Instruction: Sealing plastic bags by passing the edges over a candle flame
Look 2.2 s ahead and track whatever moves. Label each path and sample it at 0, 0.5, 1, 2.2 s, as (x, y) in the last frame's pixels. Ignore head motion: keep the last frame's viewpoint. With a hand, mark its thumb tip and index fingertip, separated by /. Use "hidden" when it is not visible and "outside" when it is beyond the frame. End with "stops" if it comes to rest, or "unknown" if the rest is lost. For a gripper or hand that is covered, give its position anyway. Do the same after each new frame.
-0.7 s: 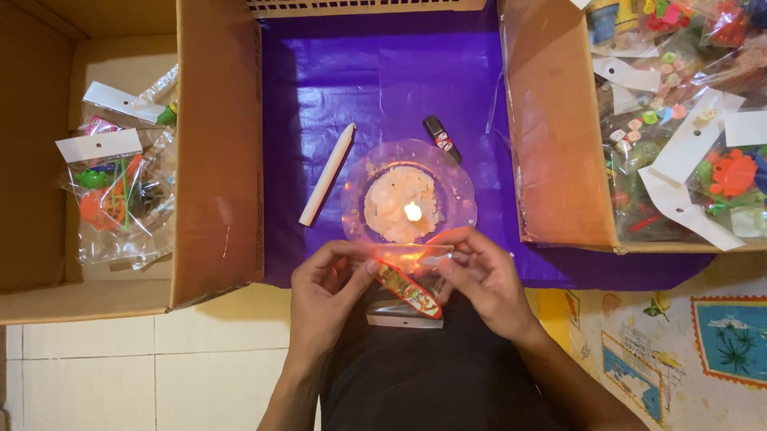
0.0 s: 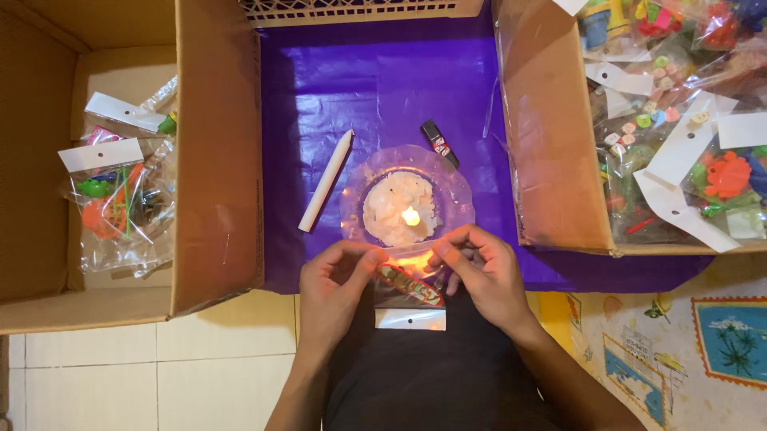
clear plastic bag with red toy and white header: (410, 291) (415, 290) (392, 295) (415, 288)
left hand: (376, 251)/(380, 251) (381, 254)/(382, 258) (363, 256)/(363, 257) (378, 245)/(382, 250)
right hand: (440, 246)/(437, 252) (442, 252)/(442, 248) (427, 260)/(425, 257) (446, 241)/(445, 241)

